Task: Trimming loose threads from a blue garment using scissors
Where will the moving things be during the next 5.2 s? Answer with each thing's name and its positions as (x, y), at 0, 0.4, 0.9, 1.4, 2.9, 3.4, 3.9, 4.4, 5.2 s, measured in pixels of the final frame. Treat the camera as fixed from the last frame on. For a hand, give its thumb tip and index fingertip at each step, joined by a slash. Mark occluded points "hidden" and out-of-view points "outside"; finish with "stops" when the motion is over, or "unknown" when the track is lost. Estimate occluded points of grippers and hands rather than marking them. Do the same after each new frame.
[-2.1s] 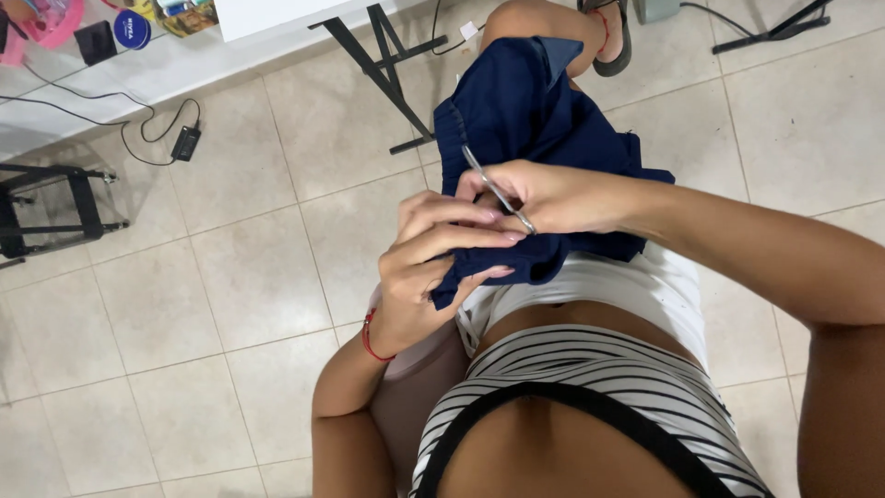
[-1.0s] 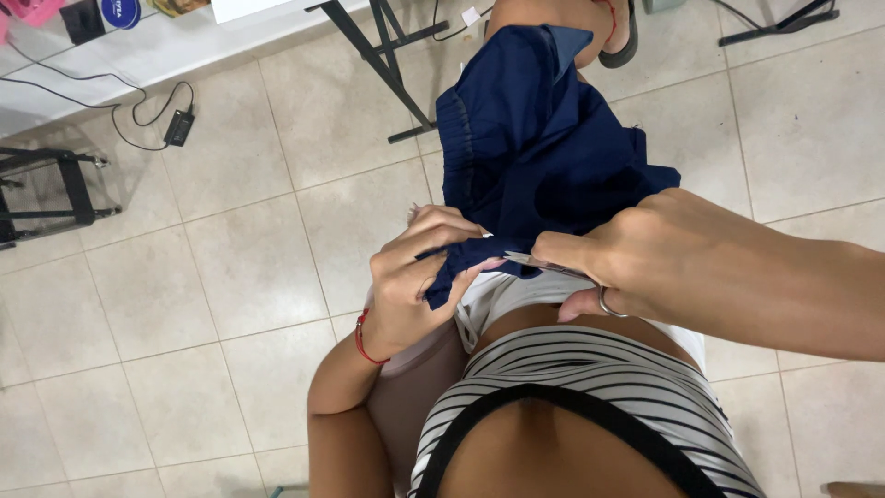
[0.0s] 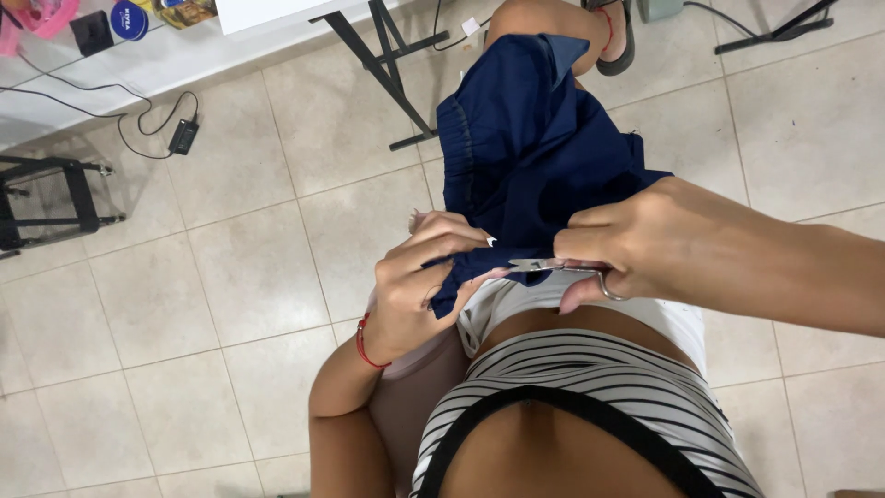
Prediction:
navy blue garment: (536, 158) (537, 158) (539, 156) (537, 158) (539, 158) (537, 158) (542, 145) (531, 141) (517, 155)
small metal scissors: (559, 264) (559, 262) (560, 272) (557, 266) (560, 276) (560, 271) (508, 208) (542, 197) (555, 177)
left hand: (504, 270)/(488, 271) (504, 268)/(491, 265) (506, 266)/(497, 262) (512, 272)/(492, 269) (514, 277)/(493, 274) (516, 278)/(493, 277) (499, 267)/(477, 266) (493, 244)/(473, 250) (484, 253)/(489, 250)
right hand: (564, 310)/(590, 264) (564, 284)/(608, 265) (563, 322)/(606, 271) (561, 307)/(600, 265) (562, 320)/(605, 274) (565, 310)/(597, 274) (504, 253)/(478, 234) (487, 233)/(502, 215) (519, 218)/(518, 152)

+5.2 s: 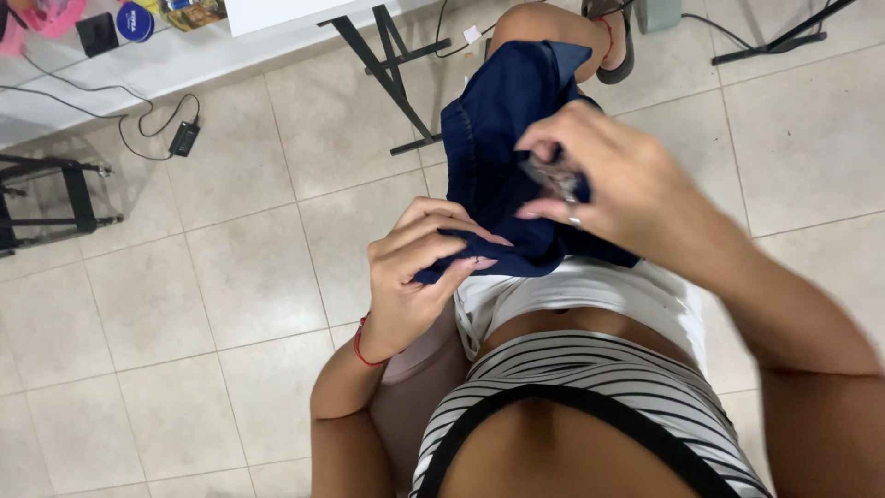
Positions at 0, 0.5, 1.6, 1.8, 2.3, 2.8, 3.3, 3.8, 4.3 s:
navy blue garment: (523, 160) (539, 161) (542, 163) (540, 162) (542, 163) (540, 164) (530, 168) (530, 158) (547, 150)
small metal scissors: (559, 183) (551, 264) (551, 264) (548, 262) (546, 263) (538, 261) (560, 164) (584, 165) (549, 222)
left hand: (489, 256)/(494, 254) (490, 256)/(494, 252) (503, 269)/(498, 265) (504, 271)/(502, 263) (505, 267)/(503, 255) (506, 267)/(505, 256) (511, 267)/(508, 266) (489, 232)/(483, 223) (513, 251)/(501, 242)
right hand: (523, 223)/(522, 158) (557, 313)/(574, 260) (551, 293)/(606, 268) (552, 271)/(605, 269) (551, 277)/(608, 271) (541, 267)/(592, 265) (528, 225)/(482, 154) (520, 193)/(532, 154) (486, 242)/(481, 200)

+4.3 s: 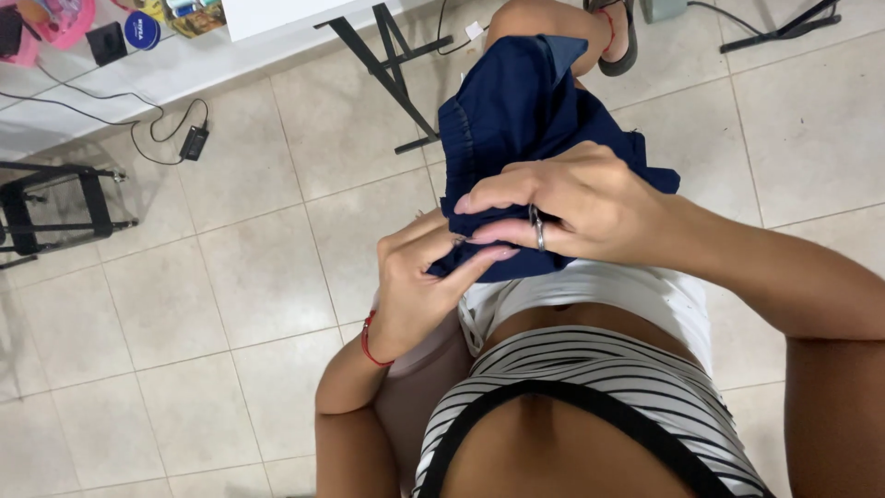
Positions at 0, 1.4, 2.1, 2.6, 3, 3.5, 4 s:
small metal scissors: (536, 221) (558, 236) (541, 260) (543, 258) (544, 260) (542, 255) (530, 274)
left hand: (505, 251)/(493, 241) (496, 255)/(493, 252) (499, 253)/(486, 254) (505, 259)/(486, 261) (501, 258)/(486, 258) (506, 257)/(488, 260) (522, 277)/(494, 284)
right hand: (476, 242)/(468, 201) (563, 282)/(546, 220) (550, 294)/(570, 262) (553, 268)/(592, 265) (546, 282)/(588, 264) (563, 249)/(589, 261) (536, 282)/(582, 272)

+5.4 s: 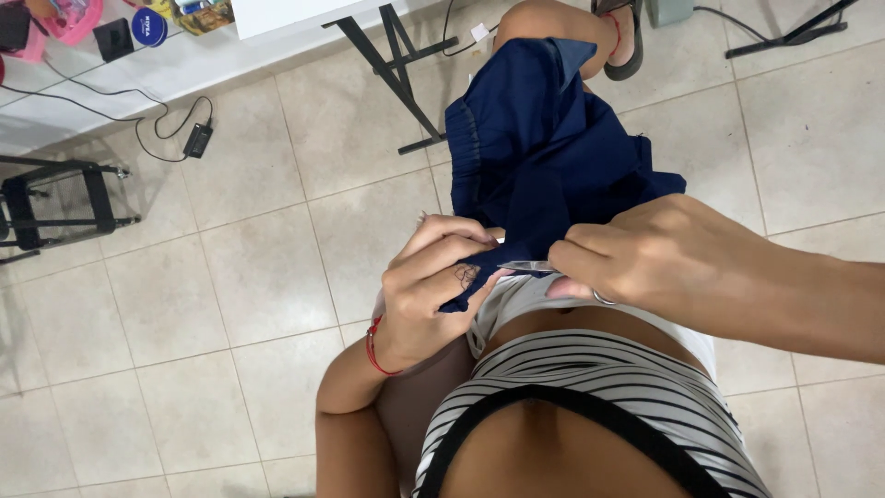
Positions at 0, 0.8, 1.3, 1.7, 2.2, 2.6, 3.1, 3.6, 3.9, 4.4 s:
navy blue garment: (545, 160) (547, 160) (549, 159) (556, 145) (542, 151) (557, 144) (556, 146) (539, 155) stops
small metal scissors: (545, 267) (537, 262) (537, 264) (531, 197) (589, 209) (555, 228) (479, 191) (551, 251) (541, 252) (539, 249)
left hand: (506, 261)/(493, 269) (504, 262)/(482, 275) (508, 258)/(498, 264) (518, 257)/(497, 258) (509, 240)/(502, 231) (528, 246)/(507, 253) (519, 253)/(496, 265) (493, 248)/(479, 249) (493, 249)/(476, 257) (497, 248)/(477, 259)
right hand: (549, 284)/(605, 276) (540, 267)/(592, 268) (545, 289)/(577, 263) (510, 236)/(486, 188) (534, 188)/(563, 207) (512, 216)/(496, 217) (456, 221)/(436, 186) (562, 303)/(537, 220) (552, 276)/(576, 254) (547, 262)/(595, 257)

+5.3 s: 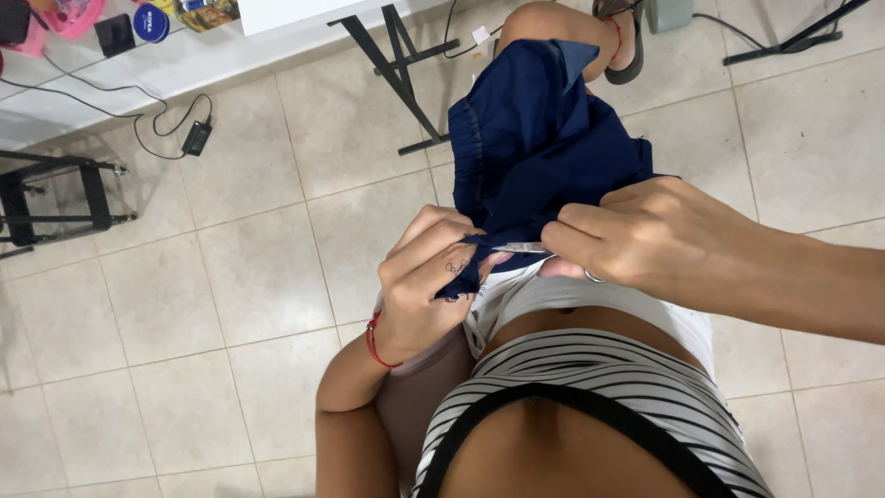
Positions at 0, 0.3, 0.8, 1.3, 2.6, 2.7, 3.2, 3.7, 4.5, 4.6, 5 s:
small metal scissors: (541, 249) (538, 252) (538, 251) (540, 258) (546, 263) (548, 265) (545, 260) (555, 235) (597, 170) (579, 177) (560, 161)
left hand: (503, 251)/(486, 257) (498, 250)/(474, 267) (496, 253)/(478, 265) (501, 256)/(478, 264) (504, 260)/(485, 265) (505, 260)/(485, 264) (501, 256)/(485, 264) (508, 258)/(493, 266) (486, 225)/(485, 217) (504, 239)/(480, 232) (513, 252)/(498, 258)
right hand: (540, 258)/(599, 257) (533, 276)/(593, 256) (534, 280)/(595, 258) (536, 284)/(595, 259) (543, 303)/(603, 273) (544, 305)/(601, 270) (543, 298)/(597, 263) (546, 287)/(546, 218) (524, 176)/(542, 152) (505, 193)/(521, 158) (491, 202)/(498, 146)

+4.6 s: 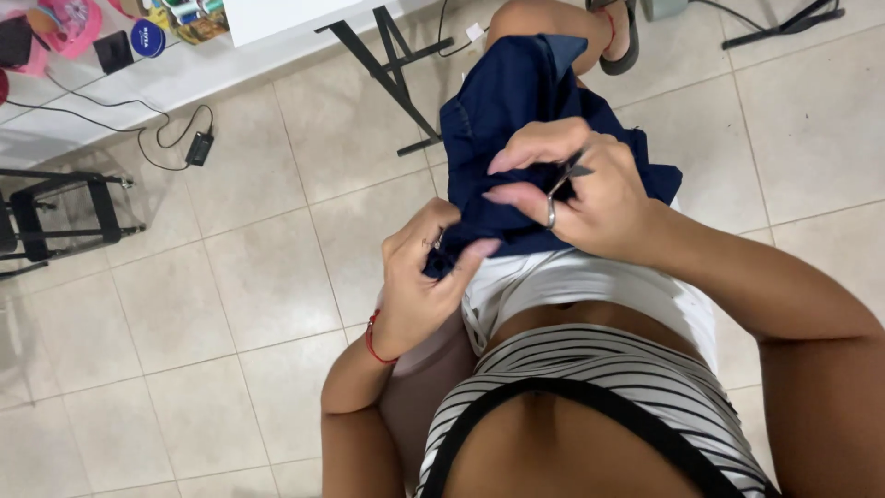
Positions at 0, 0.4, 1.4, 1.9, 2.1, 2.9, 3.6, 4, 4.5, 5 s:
small metal scissors: (564, 177) (543, 162) (536, 256) (536, 253) (537, 251) (539, 254) (541, 257) (539, 259) (534, 252) (537, 270)
left hand: (492, 241)/(469, 235) (503, 253)/(488, 261) (482, 252)/(468, 257) (490, 250)/(469, 256) (492, 255)/(475, 258) (494, 257)/(473, 262) (493, 253)/(475, 259) (489, 252)/(476, 260) (490, 270)/(476, 264) (489, 262)/(470, 269)
right hand: (492, 196)/(505, 161) (478, 205)/(482, 150) (541, 301)/(589, 260) (542, 295)/(572, 250) (537, 275)/(578, 253) (536, 278)/(588, 257) (541, 294)/(594, 262) (537, 299)/(587, 261) (538, 253)/(577, 250) (533, 303)/(590, 269)

